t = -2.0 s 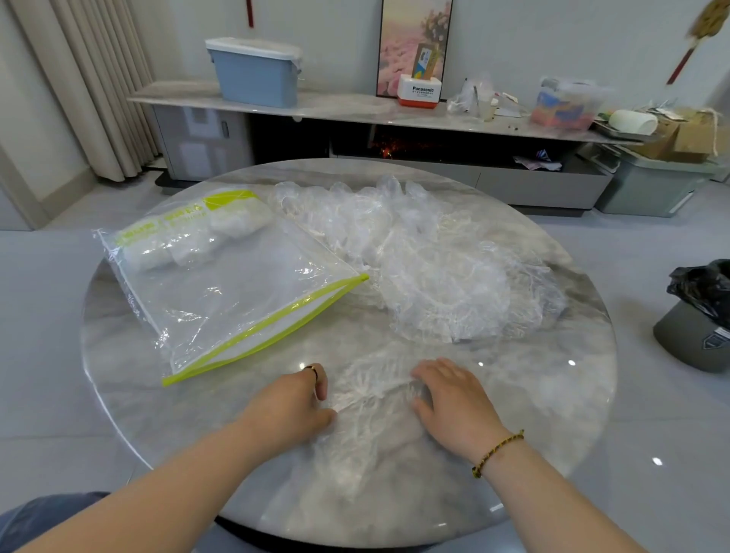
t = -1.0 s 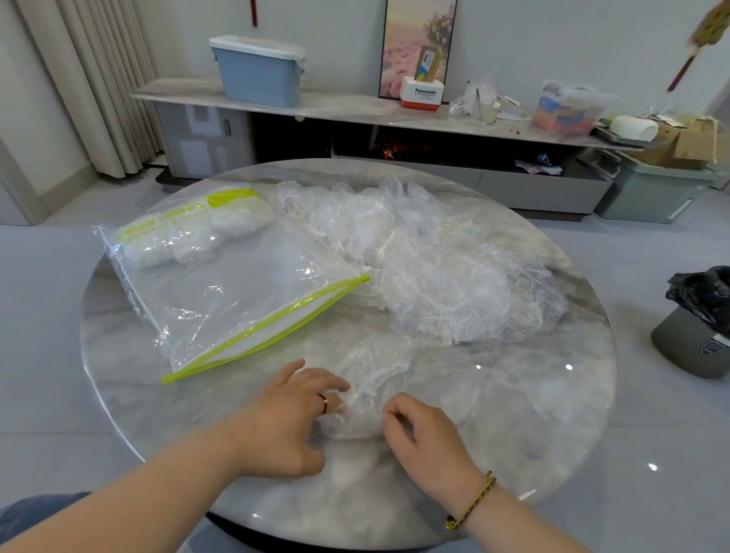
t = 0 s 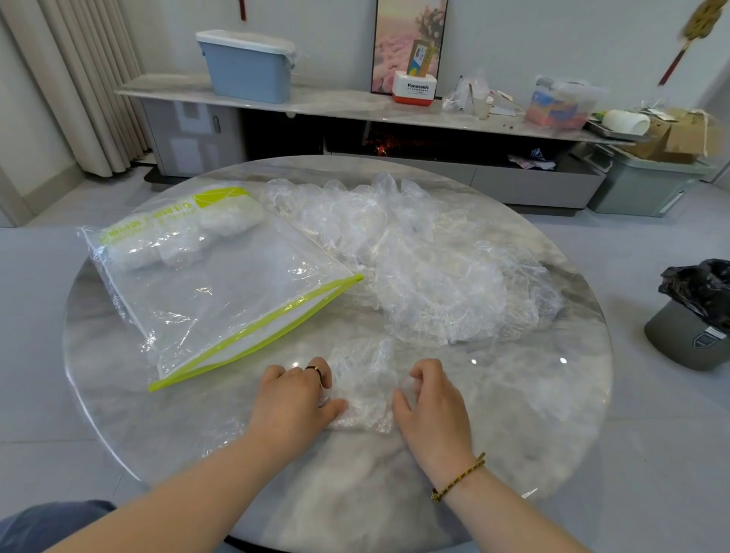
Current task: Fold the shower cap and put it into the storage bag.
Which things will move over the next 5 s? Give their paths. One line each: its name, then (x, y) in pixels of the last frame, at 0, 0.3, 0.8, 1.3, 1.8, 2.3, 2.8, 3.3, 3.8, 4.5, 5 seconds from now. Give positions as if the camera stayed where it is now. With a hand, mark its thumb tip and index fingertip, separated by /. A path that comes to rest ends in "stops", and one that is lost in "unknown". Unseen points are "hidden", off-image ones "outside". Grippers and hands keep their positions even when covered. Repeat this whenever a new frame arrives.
clear zip storage bag with green trim: (217, 285) (217, 285) (217, 285) (217, 285) (217, 285) (217, 285) (217, 285) (217, 285) (215, 275) (229, 283) (261, 332)
clear plastic shower cap: (365, 390) (357, 387) (360, 383) (354, 396) (352, 401) (351, 401) (345, 377) (333, 368) (319, 359) (316, 363) (266, 346)
left hand: (350, 381)/(325, 376) (351, 380)/(325, 365) (323, 414)/(351, 400) (327, 372)/(337, 352) (352, 378)/(346, 391) (344, 394)/(339, 353) (345, 372)/(331, 368) (253, 343)/(254, 344) (225, 366)/(226, 340) (257, 327)/(270, 328) (136, 291)/(120, 279)
right hand: (395, 373)/(403, 368) (355, 442)/(354, 415) (379, 411)/(360, 404) (383, 379)/(380, 357) (349, 425)/(346, 420) (367, 386)/(379, 343) (361, 370)/(383, 354) (341, 352)/(336, 352) (332, 340)/(328, 341) (328, 337)/(319, 331) (277, 331)/(268, 332)

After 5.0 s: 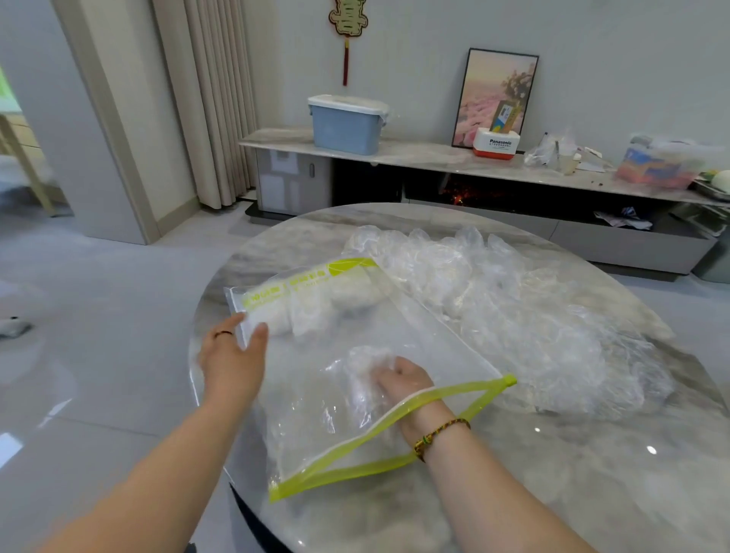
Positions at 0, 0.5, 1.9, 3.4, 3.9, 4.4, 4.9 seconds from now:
clear zip storage bag with green trim: (354, 371) (356, 377) (358, 377) (319, 319) stops
clear plastic shower cap: (359, 385) (322, 335) (305, 306) hidden hidden hidden hidden
clear plastic shower cap: hidden hidden hidden hidden hidden (485, 351) (443, 448)
clear plastic shower cap: hidden hidden hidden hidden hidden (499, 352) (463, 453)
left hand: (262, 320)/(248, 308) (252, 321)/(258, 345) (254, 318)/(253, 323) (303, 427)/(338, 371) (356, 409)/(358, 384) (387, 416)/(400, 348) (347, 531)/(378, 509)
right hand: (369, 372)/(363, 372) (327, 326)/(331, 333) (301, 316)/(300, 305) (522, 380)/(525, 358) (464, 368)/(485, 332) (464, 370)/(449, 386) outside/(451, 510)

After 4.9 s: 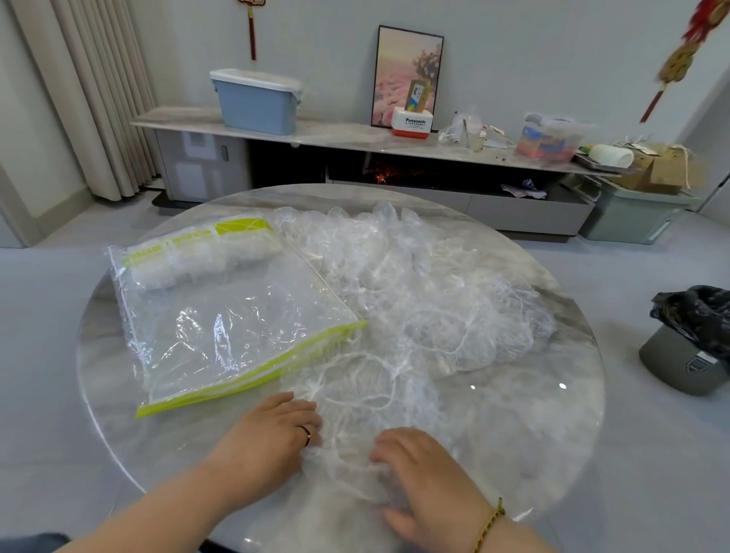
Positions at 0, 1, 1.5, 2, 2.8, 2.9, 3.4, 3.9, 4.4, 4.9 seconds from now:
clear plastic shower cap: (359, 410) (352, 402) (354, 406) (365, 412) (354, 434) (354, 419) (357, 419) (359, 429) (358, 435) (354, 417)
clear plastic shower cap: (376, 410) (461, 384) (517, 385) (508, 384) stops
left hand: (271, 508)/(301, 479) (297, 424)/(287, 451) (304, 451)/(299, 469) (321, 452)/(320, 445) (287, 497)/(322, 463) (299, 435)/(302, 447) (322, 413)/(325, 376) (363, 439)/(348, 422) (312, 450)/(307, 444) (280, 476)/(331, 451)
right hand: (376, 524)/(367, 464) (502, 376)/(494, 367) (568, 372)/(562, 362) (431, 414)/(415, 369) (391, 471)/(389, 456) (391, 429)/(400, 459) (408, 409)/(404, 351) (376, 455)/(361, 388) (323, 505)/(328, 488) (352, 463)/(347, 460)

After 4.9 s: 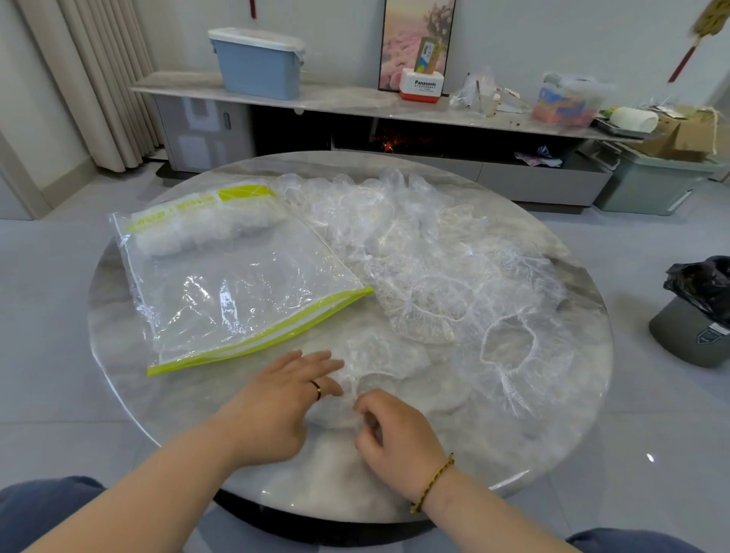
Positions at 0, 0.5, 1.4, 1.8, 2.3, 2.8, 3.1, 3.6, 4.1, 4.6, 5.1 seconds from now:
clear zip storage bag with green trim: (235, 275) (235, 275) (235, 275) (235, 275) (235, 275) (235, 275) (235, 275) (235, 272) (236, 278) (273, 322) (251, 312)
clear plastic shower cap: (359, 379) (359, 385) (352, 393) (355, 376) (361, 381) (354, 384) (353, 358) (339, 359) (304, 330) (241, 302) (194, 270)
left hand: (287, 432)/(337, 411) (349, 392)/(336, 399) (350, 413)/(343, 402) (342, 373)/(306, 395) (349, 356)/(336, 379) (341, 366)/(340, 350) (341, 352)/(338, 354) (242, 327)/(240, 289) (239, 307)/(251, 310) (118, 274)/(106, 296) (135, 279)/(132, 294)
right hand: (356, 421)/(352, 419) (378, 382)/(390, 396) (362, 422)/(354, 384) (381, 376)/(371, 366) (380, 368)/(357, 354) (381, 359)/(387, 330) (359, 355)/(361, 356) (344, 351)/(350, 360) (308, 319)/(312, 326) (251, 291)/(245, 298) (190, 253)/(175, 255)

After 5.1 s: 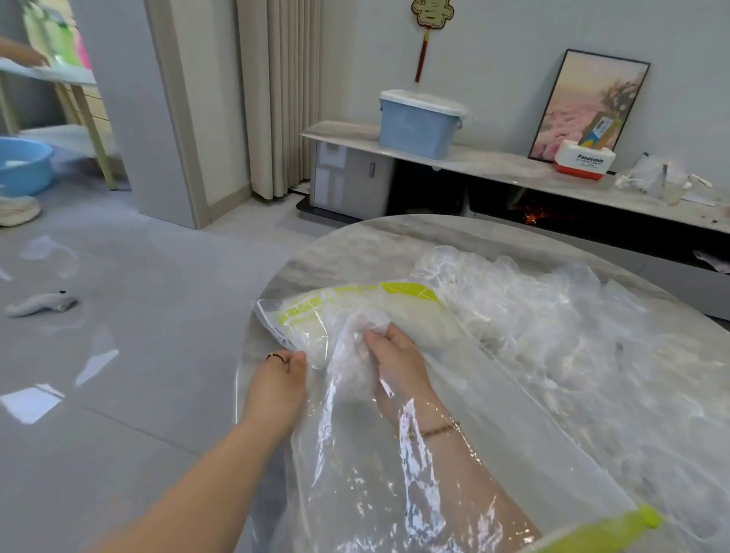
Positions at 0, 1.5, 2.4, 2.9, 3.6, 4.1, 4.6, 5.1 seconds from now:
clear zip storage bag with green trim: (416, 439) (396, 425) (401, 410) stops
clear plastic shower cap: (354, 356) (355, 324) hidden hidden hidden hidden hidden hidden
left hand: (295, 352)/(294, 377) (299, 349)/(274, 323) outside/(456, 497) outside outside (520, 552)/(519, 515) outside (539, 544)/(524, 538)
right hand: (354, 335)/(346, 341) (468, 538)/(433, 478) outside outside outside outside outside outside

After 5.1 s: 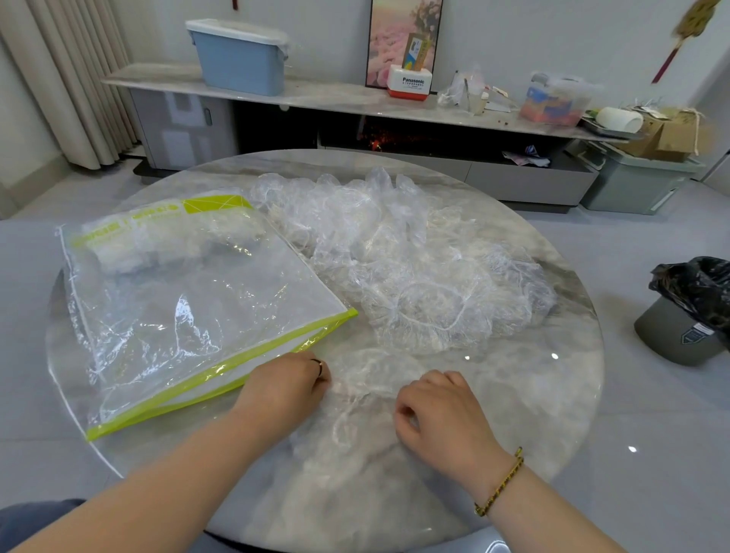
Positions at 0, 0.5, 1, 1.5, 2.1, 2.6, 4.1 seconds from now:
clear plastic shower cap: (359, 405) (354, 413) (371, 387) (367, 380) (359, 377) (360, 372) (367, 387)
left hand: (327, 363)/(327, 367) (338, 396)/(320, 407) (359, 464)/(346, 438) (354, 376)/(347, 388) (343, 379)/(336, 384) (336, 411)/(342, 396) (367, 394)/(362, 353)
right hand: (397, 413)/(400, 430) (390, 483)/(359, 444) (400, 421)/(399, 435) (381, 389)/(397, 409) (374, 403)/(372, 390) (379, 413)/(362, 397) (367, 403)/(370, 389)

